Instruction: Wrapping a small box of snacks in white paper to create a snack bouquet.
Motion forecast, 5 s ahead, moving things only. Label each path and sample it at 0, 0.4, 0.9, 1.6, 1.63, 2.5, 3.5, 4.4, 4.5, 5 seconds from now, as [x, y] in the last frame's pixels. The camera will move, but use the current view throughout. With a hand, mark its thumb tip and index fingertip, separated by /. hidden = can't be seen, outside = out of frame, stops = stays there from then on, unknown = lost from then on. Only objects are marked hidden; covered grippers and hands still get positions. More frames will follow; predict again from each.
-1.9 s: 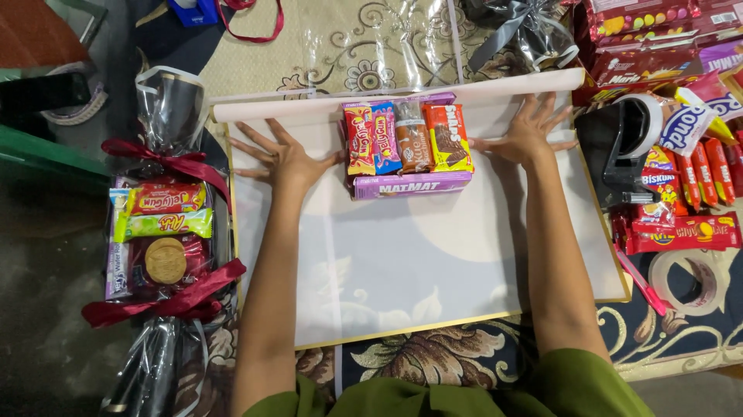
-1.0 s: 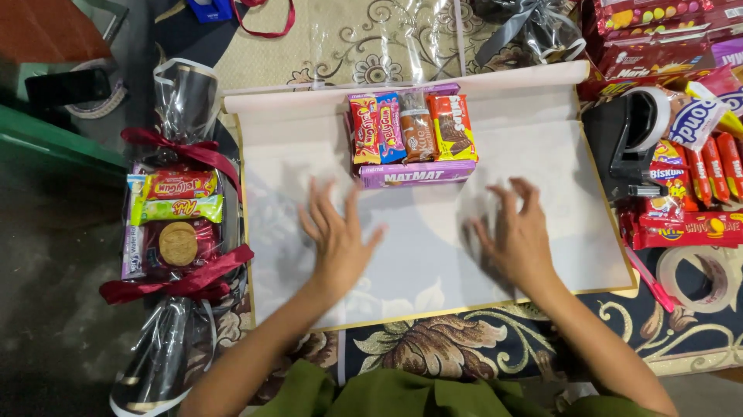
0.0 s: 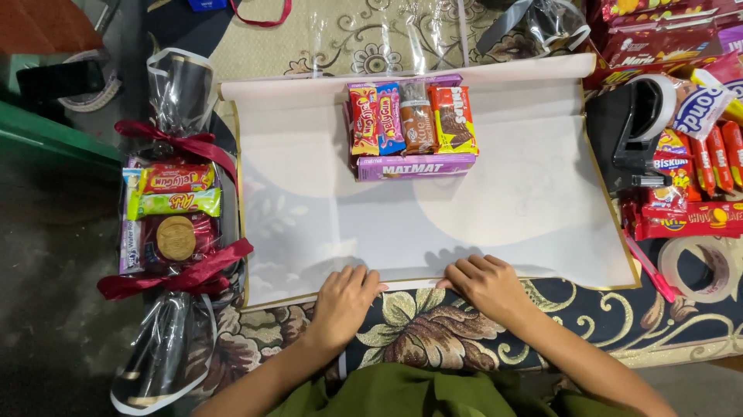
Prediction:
white wrapping paper with gold edge: [424, 190] [422, 185] [419, 180] [418, 176] [418, 176] [417, 170] [416, 158] [417, 164] [417, 164] [414, 151]
left hand: [385, 286]/[369, 283] [371, 280]/[356, 274] [372, 288]/[373, 284] [365, 270]/[346, 268] [363, 269]/[344, 267] [368, 275]/[361, 258] [371, 258]/[362, 239] [372, 247]/[361, 232] [368, 246]/[361, 230] [365, 205]/[352, 207]
right hand: [438, 282]/[459, 279] [451, 272]/[468, 272] [482, 268]/[485, 263] [474, 258]/[490, 257] [474, 256]/[489, 255] [467, 259]/[474, 244] [463, 236]/[463, 227] [456, 242]/[464, 219] [461, 234]/[466, 219] [458, 212]/[460, 194]

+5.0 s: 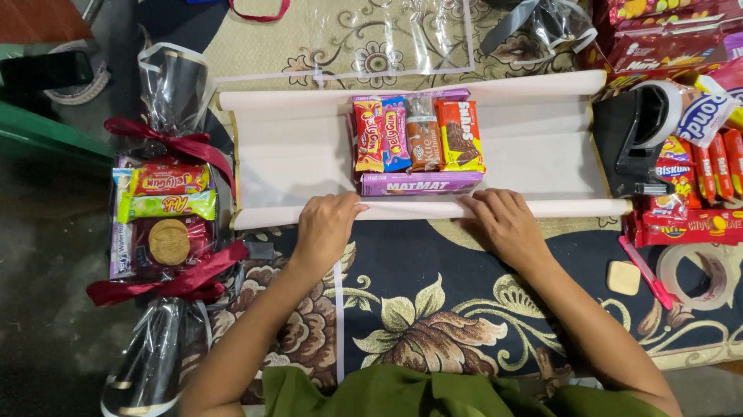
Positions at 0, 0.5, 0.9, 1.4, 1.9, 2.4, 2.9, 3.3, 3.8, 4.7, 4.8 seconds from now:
left hand: [366, 208]/[354, 209] [357, 230]/[350, 224] [351, 234]/[349, 227] [358, 226]/[347, 219] [361, 224]/[361, 211] [358, 221]/[355, 219] [361, 215]/[353, 216] [361, 209]/[348, 211] [357, 210]/[348, 212] [354, 197]/[341, 193] [353, 206]/[339, 195]
right hand: [462, 217]/[464, 198] [469, 218]/[471, 214] [463, 231]/[468, 221] [461, 219]/[465, 210] [457, 229]/[462, 210] [467, 217]/[467, 217] [486, 202]/[486, 202] [471, 210]/[481, 206] [470, 202]/[476, 191] [444, 185]/[449, 188] [443, 184]/[448, 187]

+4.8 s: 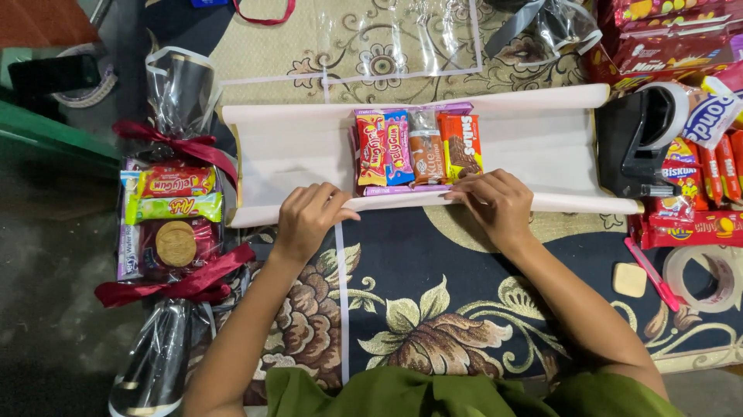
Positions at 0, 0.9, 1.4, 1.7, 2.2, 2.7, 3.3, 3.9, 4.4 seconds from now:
short strip of clear tape: hidden hidden hidden hidden hidden hidden [671, 190] [654, 198] [571, 202]
left hand: [358, 210]/[344, 199] [421, 205]/[421, 192] [425, 189]/[419, 192] [425, 187]/[417, 192] [423, 189]/[417, 189] stops
right hand: [449, 188]/[454, 191] [450, 187]/[458, 189] [463, 195]/[471, 186] [465, 192]/[473, 187] [485, 193]/[489, 180] [673, 163]/[653, 174] [685, 189]/[679, 190] [654, 205]/[651, 206] [575, 193]/[642, 157]

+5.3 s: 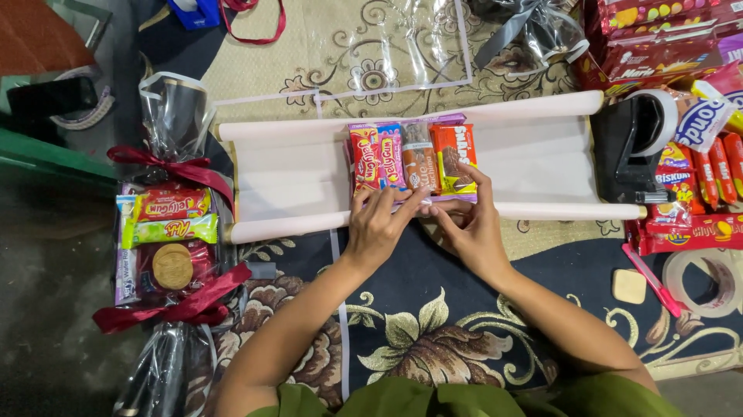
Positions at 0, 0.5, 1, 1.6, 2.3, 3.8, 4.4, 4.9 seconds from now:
white wrapping paper with gold edge: [413, 164] [414, 165] [415, 165] [414, 168] [415, 167] [418, 188] [416, 170] [412, 169]
bundle of snacks on a purple box: [412, 159] [413, 159] [413, 160] [413, 161] [414, 162] [415, 150] [413, 137] [403, 143]
left hand: [415, 203]/[421, 191] [419, 207]/[423, 194] [415, 205]/[423, 195] [414, 207]/[423, 195] [442, 253]/[423, 243] [374, 172]/[358, 134] [373, 191]/[342, 189] [387, 216]/[396, 224]
right hand: [434, 210]/[460, 163] [430, 218]/[462, 174] [425, 213]/[459, 175] [427, 229]/[467, 168] [442, 139]/[439, 127] [459, 163]/[446, 182] [474, 185]/[462, 181] [461, 205]/[446, 201]

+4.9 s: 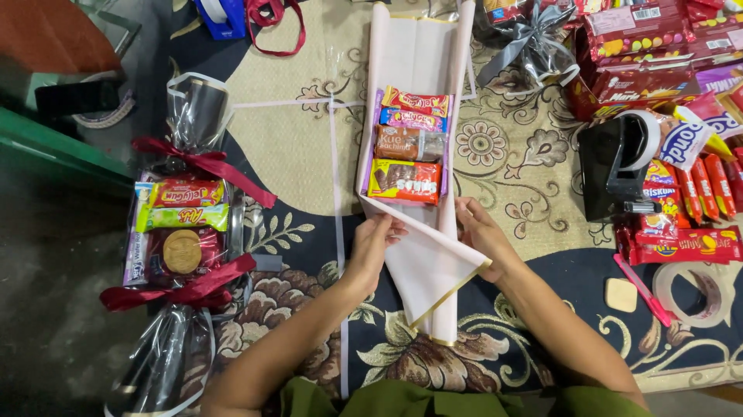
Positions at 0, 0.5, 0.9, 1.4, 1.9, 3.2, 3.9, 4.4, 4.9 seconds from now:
white wrapping paper with gold edge: [416, 171] [417, 179] [426, 179] [431, 182] [425, 177] [425, 169] [418, 167] stops
bundle of snacks on a purple box: [409, 146] [419, 148] [427, 149] [430, 149] [423, 146] stops
left hand: [391, 214]/[400, 222] [367, 196]/[392, 215] [396, 214]/[409, 218] [400, 208]/[411, 216] [401, 213]/[411, 216] [430, 216]/[445, 227] [410, 226]/[419, 237] [406, 219]/[423, 229] [412, 209]/[432, 217]
right hand: [461, 207]/[447, 204] [466, 203]/[450, 218] [458, 194]/[438, 205] [465, 203]/[447, 213] [444, 218]/[423, 225] [422, 239]/[417, 253] [422, 207]/[396, 219] [404, 200]/[407, 200] [403, 211]/[412, 205]

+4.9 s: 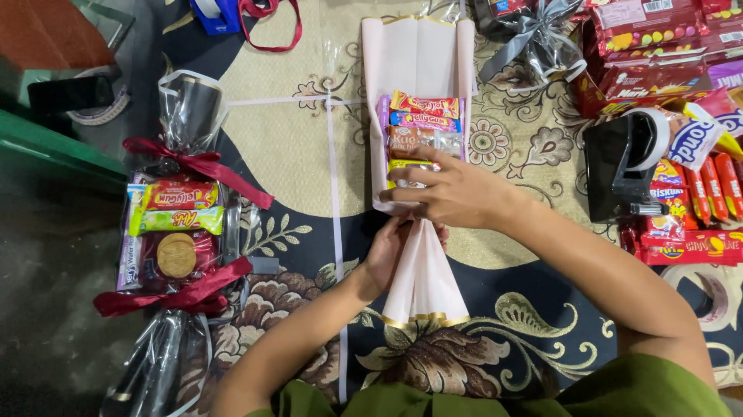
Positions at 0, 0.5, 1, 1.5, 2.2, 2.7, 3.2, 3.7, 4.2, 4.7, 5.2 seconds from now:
long strip of clear tape: hidden hidden hidden hidden [675, 179] [655, 255] [631, 243] [669, 284] [454, 236] [413, 225] [418, 228]
left hand: [413, 211]/[434, 219] [417, 223]/[425, 223] [420, 221]/[412, 232] [423, 223]/[428, 230] [421, 226]/[435, 233] [422, 226]/[432, 228] [422, 226]/[431, 225] [422, 225]/[434, 231] [424, 225]/[426, 233] [422, 224]/[427, 230] [428, 227]/[438, 231]
right hand: [404, 216]/[413, 209] [412, 220]/[421, 214] [479, 208]/[481, 192] [658, 165]/[657, 178] [686, 183]/[680, 197] [657, 279]/[654, 289] [626, 260]/[626, 274] [674, 285]/[668, 296] [462, 239]/[463, 250] [406, 221]/[410, 228] [416, 229]/[433, 231]

